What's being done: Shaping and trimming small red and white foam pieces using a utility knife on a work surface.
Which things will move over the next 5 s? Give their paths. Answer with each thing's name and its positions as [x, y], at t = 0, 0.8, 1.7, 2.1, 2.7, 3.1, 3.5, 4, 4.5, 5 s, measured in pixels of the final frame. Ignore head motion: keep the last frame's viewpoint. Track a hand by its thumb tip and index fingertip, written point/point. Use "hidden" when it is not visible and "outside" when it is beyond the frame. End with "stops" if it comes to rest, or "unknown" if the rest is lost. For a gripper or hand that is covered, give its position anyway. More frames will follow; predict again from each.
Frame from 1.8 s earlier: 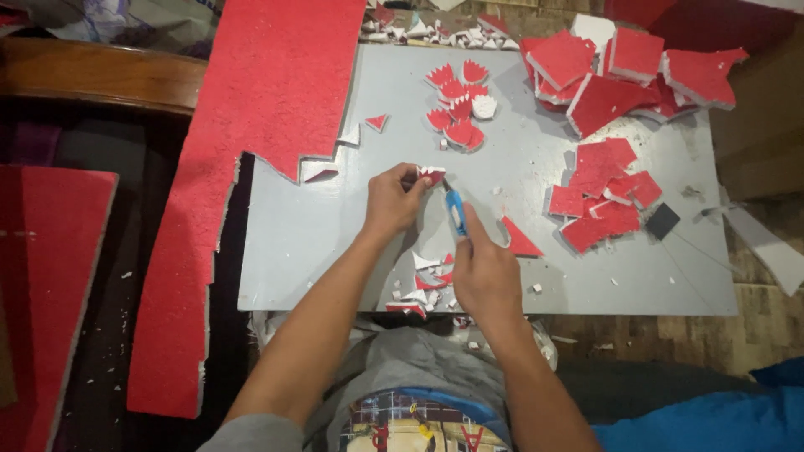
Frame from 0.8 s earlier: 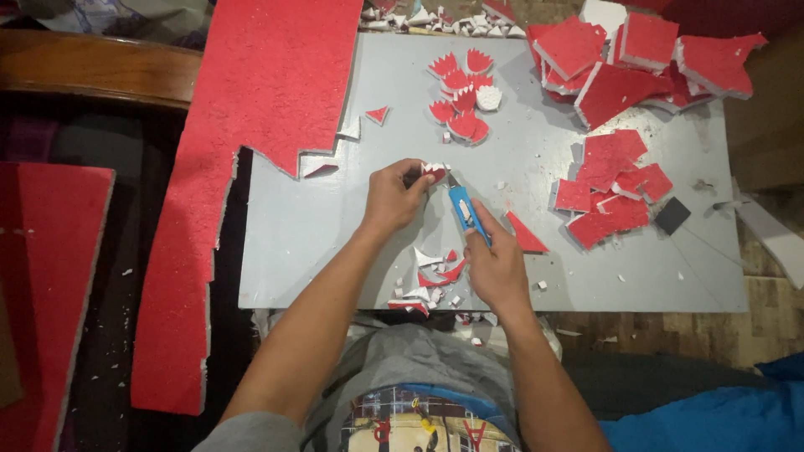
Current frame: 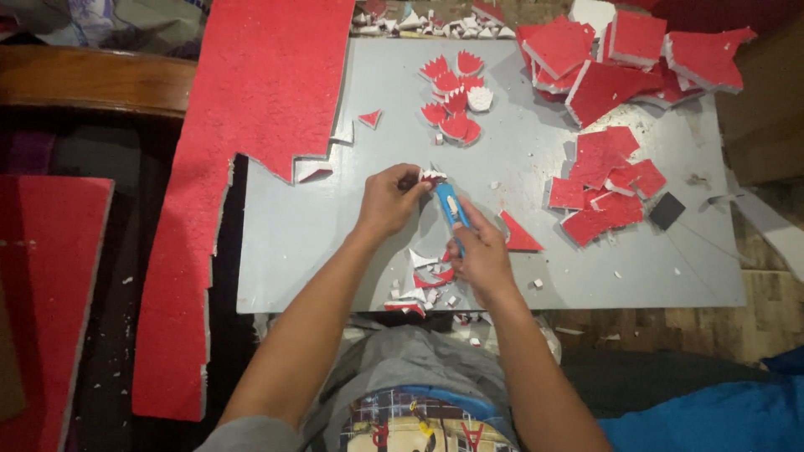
blue utility knife: [452, 208] [452, 208] [455, 205] [452, 200] [455, 209] [452, 202] [466, 209] [466, 211] [458, 201] [477, 217]
right hand: [458, 226]/[459, 197] [459, 237]/[459, 201] [462, 245]/[462, 202] [461, 242]/[462, 199] [466, 247]/[463, 206] [464, 237]/[458, 196] [473, 236]/[475, 203] [475, 239]/[474, 205] [465, 221]/[460, 187] [481, 246]/[487, 210]

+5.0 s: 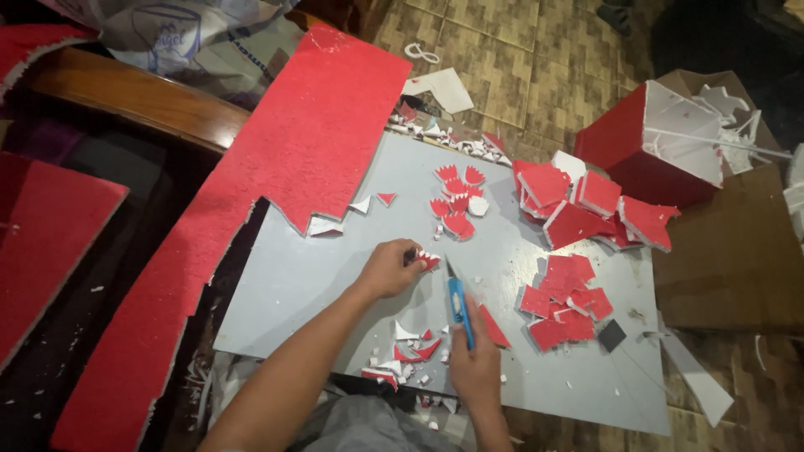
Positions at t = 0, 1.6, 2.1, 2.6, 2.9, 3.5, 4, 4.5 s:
blue utility knife: [459, 304] hidden hidden [589, 290] [556, 274] [580, 276] [532, 230] [542, 238]
toothed red and white foam piece: [428, 260] [442, 208] [446, 239] stops
small red foam square: [535, 301] [535, 301] [535, 301] [535, 301] [535, 301] [548, 291] [500, 256] [494, 235]
pointed red foam offcut: [494, 329] [494, 329] [494, 329] [494, 329] [494, 329] [494, 327] [525, 447] [525, 447]
bunch of red and white foam scraps: [410, 350] [410, 350] [410, 350] [410, 350] [410, 350] [408, 354] [404, 377] hidden
left hand: [419, 266]/[420, 258] [433, 222]/[430, 204] [459, 298]/[456, 289] [467, 260]/[459, 249] [476, 288]/[479, 269] [486, 329]/[491, 305] [448, 359]/[452, 329] [447, 310]/[449, 300]

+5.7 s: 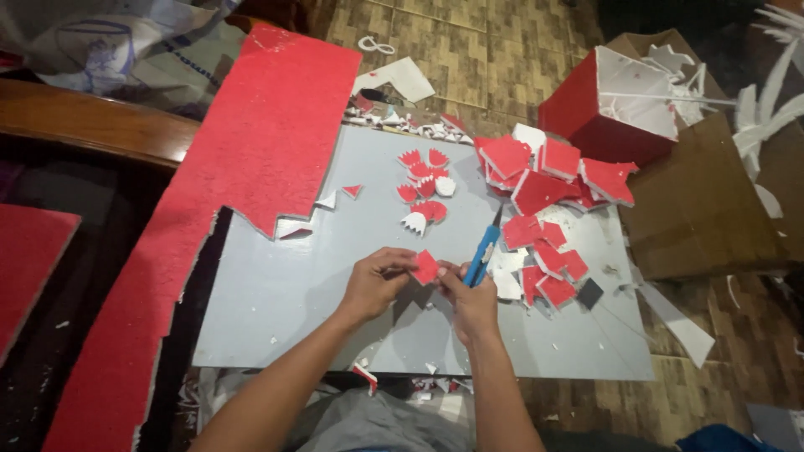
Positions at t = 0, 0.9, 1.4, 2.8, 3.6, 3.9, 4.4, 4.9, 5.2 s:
blue utility knife: [482, 254] [466, 272] [466, 274] [416, 280] [415, 267] [421, 266] [420, 278] [417, 270] [416, 278]
small red foam square: [425, 267] [416, 262] [407, 254] [409, 249] [401, 245] stops
left hand: [410, 277]/[417, 263] [406, 273]/[403, 263] [402, 263]/[400, 256] [394, 258]/[395, 249] [400, 257]/[394, 242] stops
right hand: [439, 269]/[460, 272] [421, 278]/[445, 284] [430, 280]/[442, 290] [422, 306]/[426, 273] [418, 289]/[422, 259] [423, 281]/[426, 258] [425, 296]/[426, 271] [423, 288]/[422, 265] [422, 294]/[423, 271]

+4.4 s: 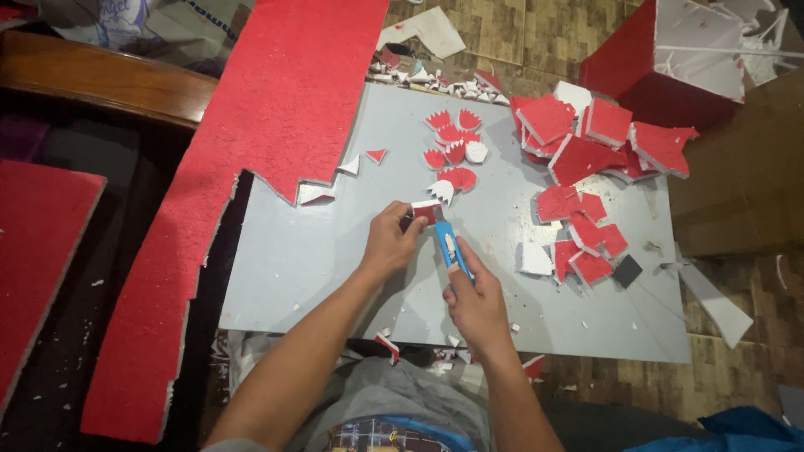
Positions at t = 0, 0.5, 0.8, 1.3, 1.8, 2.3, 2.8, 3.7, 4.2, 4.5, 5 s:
blue utility knife: [450, 247] [447, 239] [445, 247] [446, 247] [443, 249] [439, 244] [444, 243] [484, 275] [458, 265] [460, 254] [452, 250]
left hand: [425, 219]/[421, 219] [426, 224]/[422, 217] [424, 218]/[422, 213] [427, 222]/[421, 211] [424, 221]/[426, 214] [423, 216]/[421, 211] [426, 224]/[425, 219] [419, 223]/[421, 197] [429, 222]/[419, 204] [430, 223]/[421, 211] [426, 221]/[423, 211]
right hand: [455, 267]/[455, 240] [452, 258]/[452, 233] [451, 265]/[452, 239] [455, 260]/[453, 237] [453, 262]/[450, 239] [449, 260]/[445, 236] [452, 257]/[446, 234] [484, 302]/[489, 269] [456, 288]/[460, 257] [463, 277]/[468, 246] [457, 279]/[461, 243]

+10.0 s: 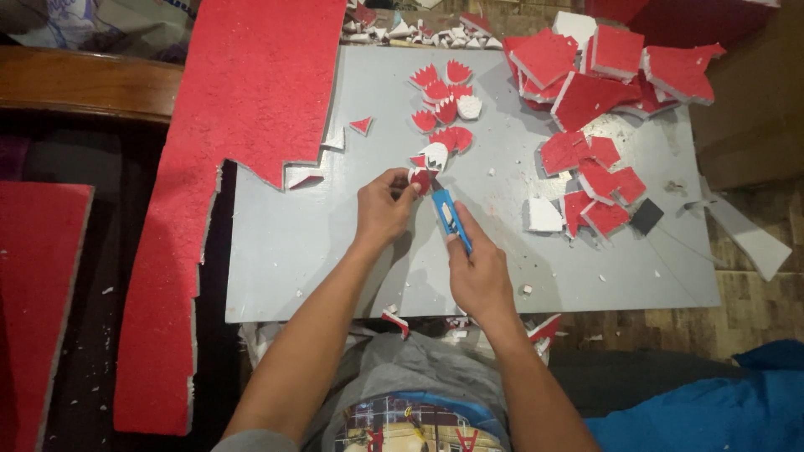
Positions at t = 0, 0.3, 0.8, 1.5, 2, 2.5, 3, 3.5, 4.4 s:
blue utility knife: [448, 216] [450, 214] [485, 204] [444, 208] [438, 202] [456, 212] [452, 210] [447, 204] [446, 214]
right hand: [455, 240]/[459, 206] [459, 235]/[457, 207] [485, 238]/[491, 198] [455, 236]/[453, 203] [450, 226]/[445, 194] [466, 234]/[465, 206] [459, 225]/[457, 202] [454, 218]/[452, 197] [455, 245]/[455, 208]

